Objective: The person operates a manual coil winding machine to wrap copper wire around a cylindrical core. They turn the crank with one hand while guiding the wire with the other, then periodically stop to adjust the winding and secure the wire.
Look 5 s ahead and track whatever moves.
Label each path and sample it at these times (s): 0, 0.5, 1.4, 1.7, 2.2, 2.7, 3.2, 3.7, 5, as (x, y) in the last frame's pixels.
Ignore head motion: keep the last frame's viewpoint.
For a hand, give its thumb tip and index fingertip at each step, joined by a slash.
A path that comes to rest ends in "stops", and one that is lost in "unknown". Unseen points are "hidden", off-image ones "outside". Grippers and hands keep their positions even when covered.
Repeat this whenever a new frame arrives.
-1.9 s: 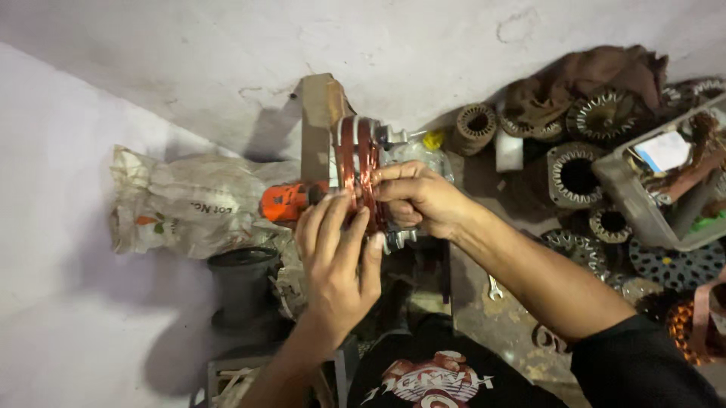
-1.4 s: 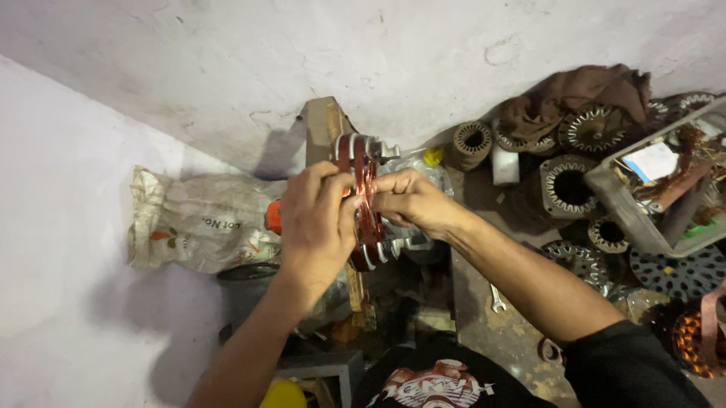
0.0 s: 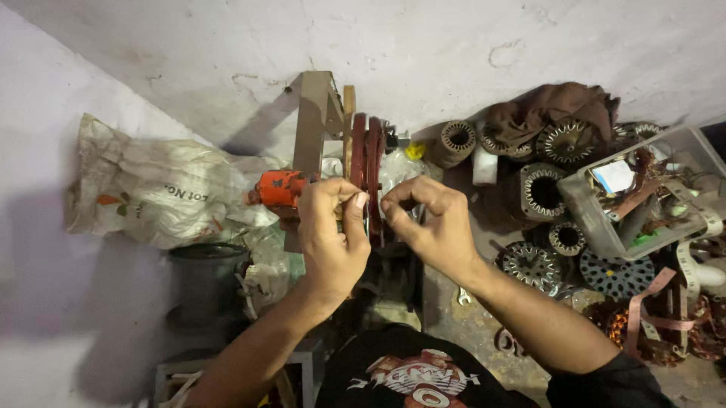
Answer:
winding former with copper wire coils: (366, 179) (370, 171) (365, 165) (364, 178) (368, 176) (367, 173) (363, 169) (353, 165) (357, 161)
left hand: (361, 195)/(349, 190) (379, 225)/(370, 215) (371, 202)/(365, 180) (354, 189)/(358, 148) (364, 178)/(360, 174) (374, 199)/(369, 195) (359, 207)/(354, 212) (372, 226)/(338, 185) (384, 238)/(335, 190)
right hand: (390, 208)/(390, 201) (395, 194)/(390, 192) (387, 178)/(379, 176) (377, 183)/(364, 180) (376, 179)/(369, 182) (381, 209)/(382, 184) (376, 192)/(381, 202) (381, 209)/(373, 190) (385, 203)/(389, 189)

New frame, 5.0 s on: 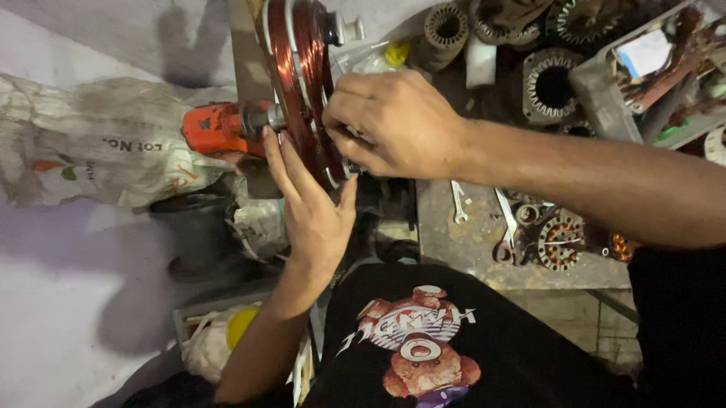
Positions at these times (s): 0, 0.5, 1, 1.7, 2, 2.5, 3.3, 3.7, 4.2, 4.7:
winding former with copper wire coils: (304, 85) (293, 97) (293, 95) (297, 92) (298, 91) (300, 92) (303, 93) (300, 96) (306, 95) (294, 99)
left hand: (355, 180)/(279, 133) (347, 178)/(295, 146) (333, 177)/(301, 143) (333, 171)/(304, 137) (339, 172)/(308, 138) (340, 174)/(305, 138) (348, 180)/(309, 143) (348, 180)/(307, 144) (347, 180)/(311, 142) (346, 184)/(285, 141)
right hand: (342, 143)/(342, 124) (342, 147)/(341, 132) (349, 131)/(351, 130) (348, 142)/(348, 140) (341, 147)/(343, 136) (358, 141)/(346, 140) (357, 138)/(342, 133) (351, 146)/(340, 139) (355, 144)/(350, 142) (346, 143)/(351, 147)

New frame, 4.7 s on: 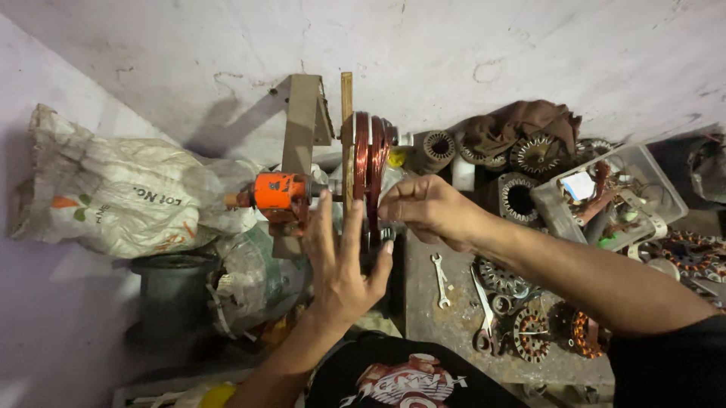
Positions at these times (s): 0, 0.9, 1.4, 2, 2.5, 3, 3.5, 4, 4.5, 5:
left hand: (386, 244)/(355, 203) (381, 212)/(375, 210) (404, 233)/(400, 218) (373, 206)/(361, 190) (361, 179)/(355, 150) (353, 156)/(353, 148) (355, 156)/(356, 147) (346, 155)/(350, 147) (369, 164)/(370, 161) (366, 160)/(365, 155)
right hand: (385, 216)/(385, 220) (410, 211)/(398, 202) (417, 225)/(409, 244) (418, 175)/(413, 170) (371, 172)/(363, 170) (363, 170)/(354, 169) (365, 177)/(361, 146) (353, 180)/(346, 165) (384, 150)/(385, 142) (370, 164)/(369, 145)

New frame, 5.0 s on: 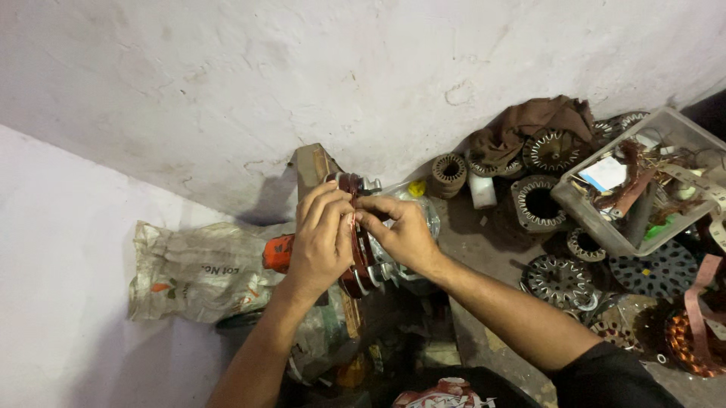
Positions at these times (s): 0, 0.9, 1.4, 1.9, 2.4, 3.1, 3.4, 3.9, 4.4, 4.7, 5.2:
winding former with copper wire coils: (354, 232) (375, 234) (372, 223) (360, 252) (355, 243) (356, 237) stops
left hand: (349, 215)/(349, 211) (364, 218)/(363, 210) (345, 215)/(337, 212) (340, 220)/(334, 206) (345, 220)/(340, 219) (376, 262)/(357, 244) (377, 264)/(358, 238) stops
right hand: (360, 215)/(356, 199) (383, 237)/(381, 210) (377, 238)/(379, 224) (363, 230)/(359, 220) (362, 222)/(363, 223) (375, 235)/(373, 232) (377, 237)/(382, 216) (398, 222)/(390, 235) (385, 239)/(383, 234) (386, 236)/(393, 244) (385, 232)/(386, 239)

